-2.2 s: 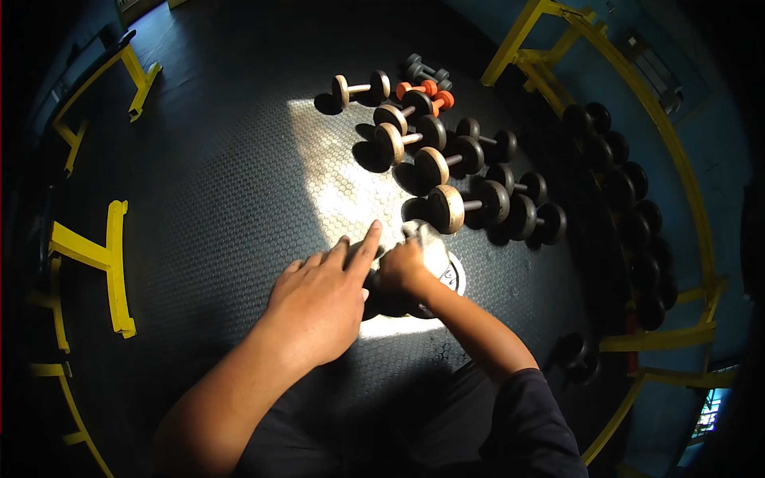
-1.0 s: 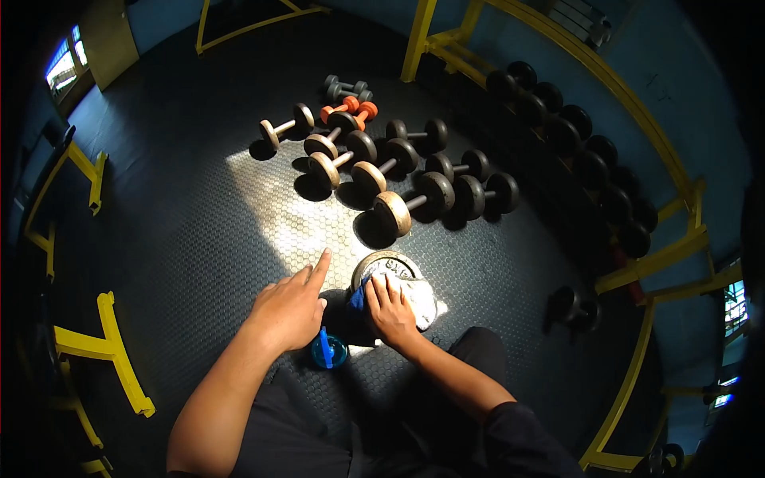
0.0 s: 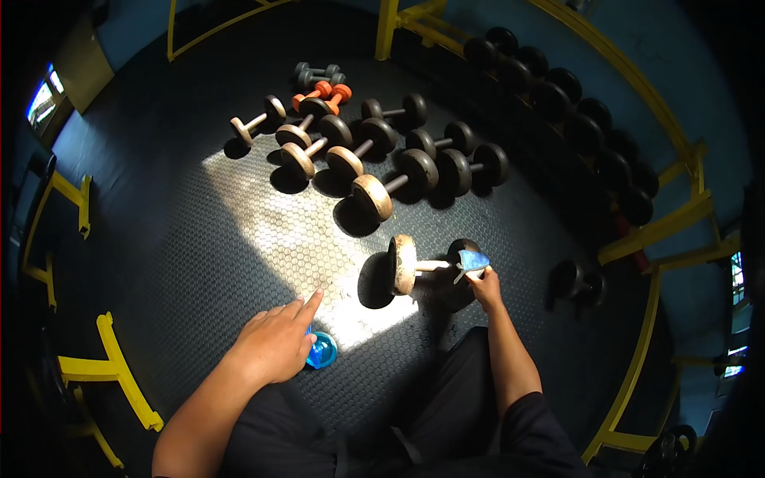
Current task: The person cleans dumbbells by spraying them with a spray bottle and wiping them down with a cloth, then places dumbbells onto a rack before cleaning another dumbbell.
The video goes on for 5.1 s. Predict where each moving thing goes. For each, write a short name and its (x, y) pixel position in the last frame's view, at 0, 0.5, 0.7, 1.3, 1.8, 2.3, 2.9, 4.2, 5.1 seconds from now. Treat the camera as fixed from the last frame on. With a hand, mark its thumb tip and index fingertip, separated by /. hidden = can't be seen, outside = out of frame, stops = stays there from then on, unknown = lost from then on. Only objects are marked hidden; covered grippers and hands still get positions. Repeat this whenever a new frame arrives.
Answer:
large black plate dumbbell: (433, 265) (437, 262) (434, 265) (420, 274) (361, 305) (417, 281) (424, 277) (424, 277) (418, 274)
blue and grey cloth: (472, 262) (441, 248) (408, 266) (405, 267) (367, 277) (452, 248) (464, 246) (494, 270) (457, 276)
blue spray bottle: (320, 349) (320, 349) (320, 349) (320, 349) (320, 349) (320, 349) (322, 347) (380, 325) (358, 330)
left hand: (310, 338)/(310, 295) (318, 334)/(318, 291) (321, 324)/(322, 284) (308, 352)/(310, 306) (285, 339)/(282, 301) (302, 371)/(292, 322) (334, 347)/(314, 322) (394, 323)/(376, 300) (383, 353)/(378, 276)
right hand: (463, 272)/(469, 264) (439, 263)/(442, 266) (383, 277)/(413, 265) (391, 286)/(413, 273) (359, 302)/(364, 291) (437, 257)/(431, 252) (450, 243)/(454, 240) (507, 256)/(505, 257) (431, 319)/(440, 290)

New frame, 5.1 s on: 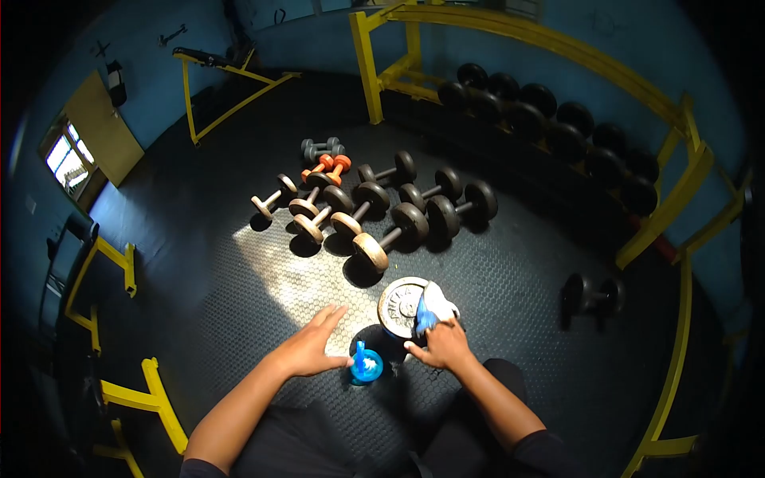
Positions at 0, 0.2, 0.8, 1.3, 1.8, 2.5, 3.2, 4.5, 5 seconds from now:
large black plate dumbbell: (405, 311) (408, 313) (408, 317) (405, 313) (386, 320) (407, 311) (411, 308) (451, 299) (473, 307)
blue and grey cloth: (433, 307) (422, 318) (405, 305) (421, 297) (386, 302) (427, 313) (414, 302) (481, 285) (510, 353)
left hand: (350, 368)/(344, 308) (336, 343)/(326, 284) (316, 336)/(303, 280) (310, 329)/(293, 280) (307, 323)/(295, 284) (340, 304)/(336, 269) (382, 312)/(396, 309) (426, 292)/(404, 278) (446, 271)/(445, 277)
right hand: (409, 346)/(421, 321) (396, 361)/(412, 341) (378, 325)/(388, 305) (416, 307)/(419, 287) (366, 342)/(368, 334) (414, 310)/(438, 294) (383, 329)/(384, 310) (473, 301)/(491, 283) (539, 354)/(540, 343)

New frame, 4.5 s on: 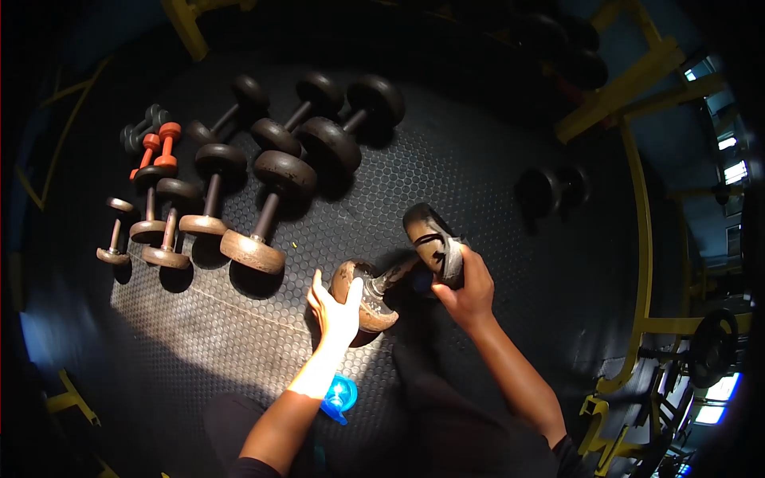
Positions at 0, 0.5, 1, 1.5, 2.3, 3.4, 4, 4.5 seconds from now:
large black plate dumbbell: (396, 272) (425, 258) (423, 261) (419, 259) (433, 268) (431, 260) (421, 268) (417, 266)
blue and grey cloth: (442, 253) (511, 323) (362, 260) (370, 249) (425, 307) (413, 295) (484, 228) (475, 251)
left hand: (358, 284)/(316, 272) (370, 234)/(369, 238) (359, 262)/(374, 255) (357, 276)/(368, 262) (394, 262)/(381, 255) (379, 241)/(382, 254) (382, 251)/(360, 244) (383, 251)/(360, 245)
right hand: (438, 281)/(459, 247) (545, 313)/(542, 298) (379, 277)/(371, 256) (372, 277)/(376, 248) (392, 275)/(389, 265) (391, 272)/(377, 273) (474, 292)/(485, 246) (440, 264)/(437, 240)

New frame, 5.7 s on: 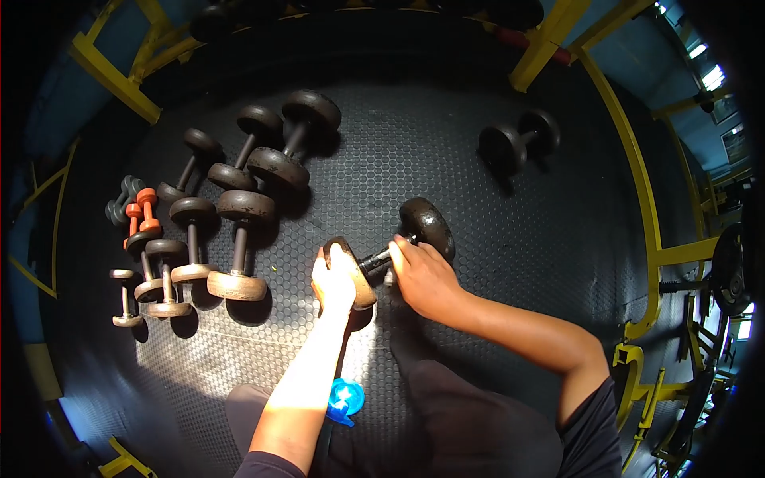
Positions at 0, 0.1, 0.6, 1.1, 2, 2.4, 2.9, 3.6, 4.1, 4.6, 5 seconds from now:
large black plate dumbbell: (385, 256) (386, 254) (384, 254) (387, 252) (409, 288) (570, 415) hidden outside (181, 18) (190, 24) (192, 26)
blue and grey cloth: (392, 270) (363, 262) (386, 271) (416, 316) (424, 322) stops
left hand: (336, 247)/(326, 245) (337, 248)/(329, 246) (336, 247)/(322, 248) (334, 247)/(321, 248) (247, 447)/(250, 428) unknown
right hand: (403, 275)/(396, 245) (382, 267)/(372, 231) (389, 255)/(388, 245) (416, 324)/(420, 313) (401, 314)/(402, 306) outside/(516, 439) unknown

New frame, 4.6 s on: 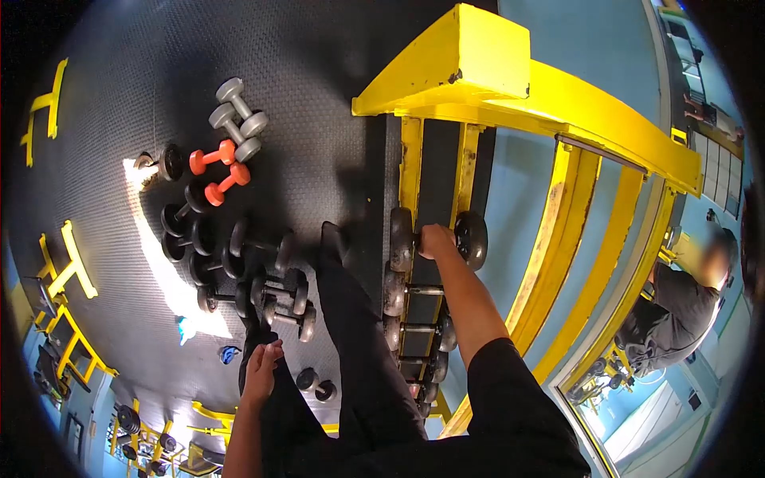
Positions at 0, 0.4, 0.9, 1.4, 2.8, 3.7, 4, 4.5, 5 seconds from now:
medium black plate dumbbell: (316, 385) (316, 385) (316, 385) (316, 385) (316, 385) (316, 385) (303, 387) (226, 368) (214, 354)
left hand: (270, 346)/(280, 352) (281, 344)/(289, 347) (250, 379)/(243, 378) (197, 407)/(191, 400) (222, 443)/(220, 438) (229, 398)/(231, 395) (230, 396)/(230, 391) (210, 383)/(207, 377) (204, 382)/(202, 375)
right hand: (425, 248)/(431, 246) (425, 250)/(429, 246) (398, 295)/(404, 276) (344, 428)/(344, 425) (271, 444)/(270, 442) (305, 380)/(315, 384) (291, 386)/(300, 387) (230, 377)/(230, 373) (217, 363)/(215, 355)

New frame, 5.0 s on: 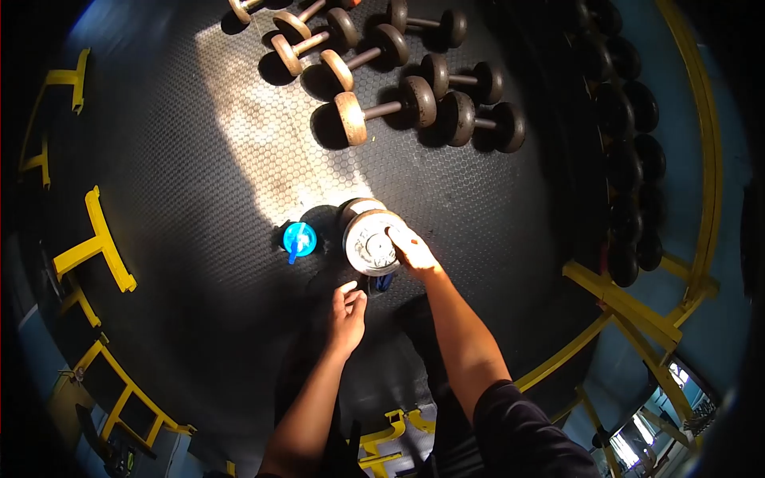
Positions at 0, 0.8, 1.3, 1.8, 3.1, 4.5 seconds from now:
large black plate dumbbell: (484, 123) (484, 123) (483, 119) (466, 145) (261, 179) (259, 177)
left hand: (362, 295)/(354, 285) (367, 257)/(358, 247) (390, 259)/(381, 248) (374, 285)/(364, 273) (256, 335)/(259, 322) (310, 261)/(302, 221)
right hand: (389, 232)/(379, 226) (450, 154)/(481, 149) (452, 126)/(466, 119) (486, 143)/(478, 131) (273, 189)/(279, 179) (367, 288)/(388, 266)

